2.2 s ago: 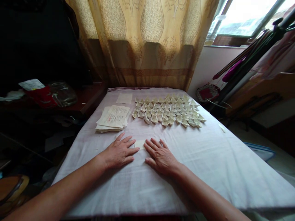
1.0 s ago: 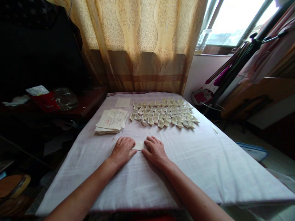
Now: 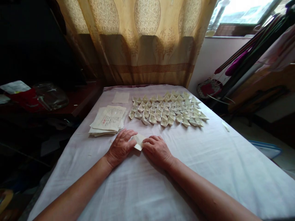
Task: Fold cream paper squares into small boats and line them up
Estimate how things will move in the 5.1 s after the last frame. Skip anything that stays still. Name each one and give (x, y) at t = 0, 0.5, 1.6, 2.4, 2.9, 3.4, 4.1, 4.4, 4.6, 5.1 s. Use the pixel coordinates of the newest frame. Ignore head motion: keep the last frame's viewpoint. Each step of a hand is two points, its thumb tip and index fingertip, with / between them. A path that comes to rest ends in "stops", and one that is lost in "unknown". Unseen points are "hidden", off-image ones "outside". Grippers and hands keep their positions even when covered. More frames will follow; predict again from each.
left hand: (134, 143)/(135, 146) (137, 154)/(137, 154) (135, 148)/(135, 146) (134, 149)/(135, 149) stops

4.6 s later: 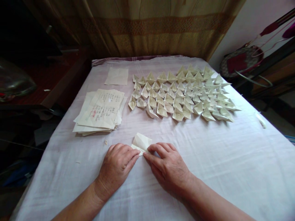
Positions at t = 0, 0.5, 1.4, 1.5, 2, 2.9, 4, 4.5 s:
folded cream paper: (141, 144) (141, 145) (140, 146) (140, 146) (141, 145) (139, 151) (139, 150) (137, 149)
left hand: (138, 155)/(139, 155) (138, 155)/(139, 155) (140, 174)/(142, 157) (141, 174)/(144, 156) (139, 164)/(141, 155) (135, 166)/(139, 159) (136, 172)/(141, 160) (134, 173)/(141, 161)
right hand: (151, 160)/(143, 156) (150, 160)/(141, 154) (149, 159)/(143, 156) (149, 159)/(142, 155) (148, 159)/(143, 157) (147, 162)/(146, 163) (150, 161)/(146, 159) (145, 150)/(144, 153)

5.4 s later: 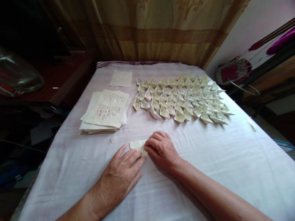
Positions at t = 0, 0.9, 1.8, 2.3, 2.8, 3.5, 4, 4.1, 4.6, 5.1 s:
folded cream paper: (140, 147) (140, 147) (142, 146) (142, 146) (144, 148) (142, 149) (141, 145) (141, 145) (144, 142) (145, 150)
left hand: (143, 171)/(147, 160) (143, 170)/(148, 159) (145, 170)/(148, 159) (144, 170)/(148, 160) (138, 160)/(144, 156) (141, 155)/(140, 151) (143, 156)/(139, 156) (141, 153)/(139, 155) (138, 145)/(137, 148) (140, 150)/(142, 149)
right hand: (144, 147)/(146, 149) (143, 146)/(145, 149) (153, 143)/(153, 145) (154, 142)/(153, 143) (149, 156)/(143, 153) (142, 158)/(144, 151) (145, 152)/(144, 151) (147, 152)/(144, 151) (151, 151)/(146, 150) (150, 154)/(145, 151)

